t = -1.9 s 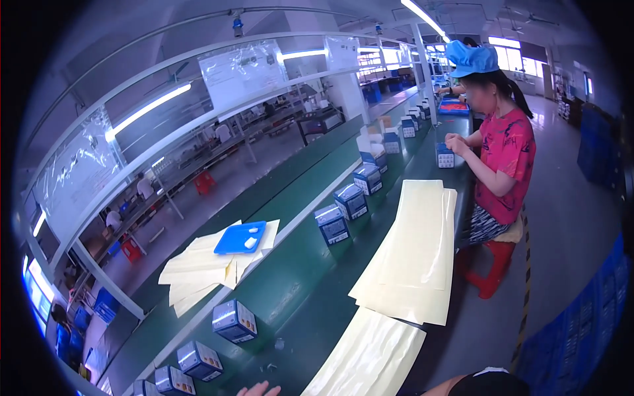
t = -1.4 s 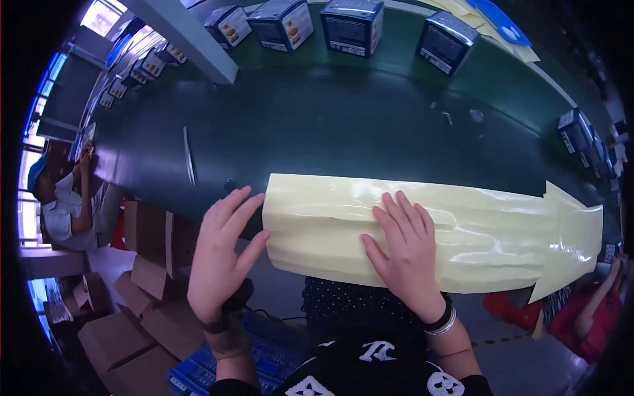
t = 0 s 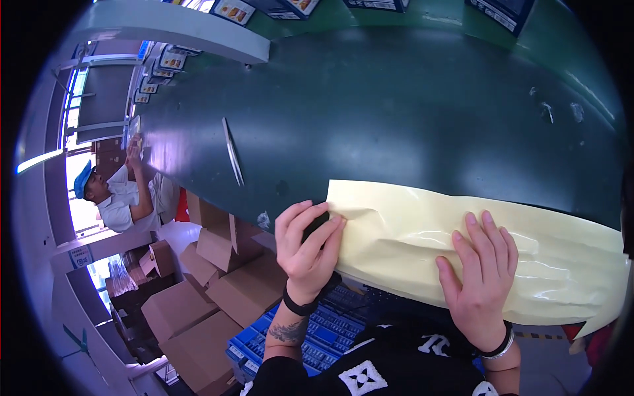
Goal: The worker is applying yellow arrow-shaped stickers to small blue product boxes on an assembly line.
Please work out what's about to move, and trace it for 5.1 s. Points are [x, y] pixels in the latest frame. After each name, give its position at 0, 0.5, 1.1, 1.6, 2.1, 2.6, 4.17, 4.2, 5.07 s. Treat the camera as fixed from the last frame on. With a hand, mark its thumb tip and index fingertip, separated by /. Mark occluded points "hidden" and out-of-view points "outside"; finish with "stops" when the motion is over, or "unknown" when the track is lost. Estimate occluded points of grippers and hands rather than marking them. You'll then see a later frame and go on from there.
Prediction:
long glossy yellow sticker sheet: [480, 252] [479, 255] [483, 252] [484, 235] [492, 227] stops
metal tweezers: [233, 151] [233, 151] [233, 151] [282, 172] [434, 283] [385, 226] [381, 217] stops
left hand: [335, 223]/[335, 212] [338, 220]/[337, 207] [270, 188]/[253, 180] [284, 214]/[279, 216] [361, 243]/[346, 221] [361, 226]/[347, 190] [367, 230]/[349, 199] [367, 228]/[351, 200] unknown
right hand: [447, 260]/[460, 236] [443, 263]/[455, 238] [449, 262]/[459, 237] [444, 289]/[458, 256] [418, 275]/[418, 258] [380, 234]/[382, 220] [378, 253]/[386, 226] stops

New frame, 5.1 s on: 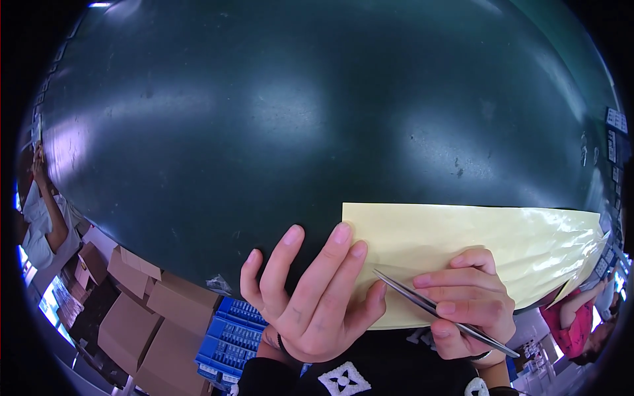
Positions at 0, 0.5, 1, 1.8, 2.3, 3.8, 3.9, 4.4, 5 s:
metal tweezers: [446, 313] [447, 309] [448, 308] [451, 325] [579, 344] [617, 189] [617, 189] [618, 184] [617, 179]
right hand: [412, 326]/[435, 308] [410, 320]/[433, 302] [413, 319]/[435, 302] [418, 329]/[444, 321] [572, 338]/[575, 329] [623, 177]/[618, 166] [622, 177]/[617, 165] [623, 171]/[618, 160] [621, 165]/[616, 153]

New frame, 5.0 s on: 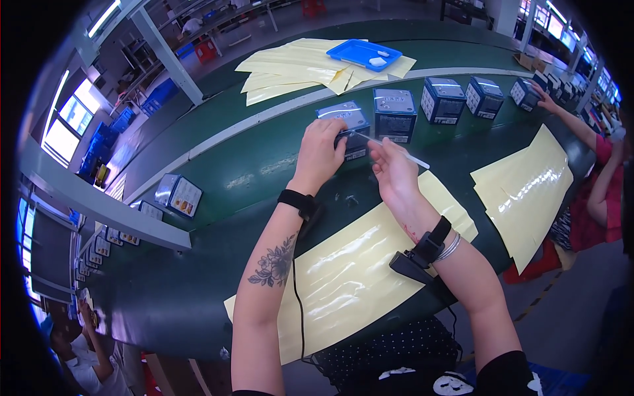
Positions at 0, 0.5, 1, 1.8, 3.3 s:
long glossy yellow sticker sheet: [353, 274] [353, 274] [353, 274] [353, 274] [413, 282]
metal tweezers: [392, 149] [395, 148] [451, 140] [514, 184] [521, 167]
left hand: [344, 140]/[343, 128] [347, 134]/[342, 130] [348, 130]/[345, 127] [332, 160]/[330, 126] [267, 361]/[277, 366]
right hand: [385, 138]/[382, 138] [384, 136]/[382, 138] [448, 130]/[440, 132] [506, 178]/[506, 184] [506, 239]/[506, 215]

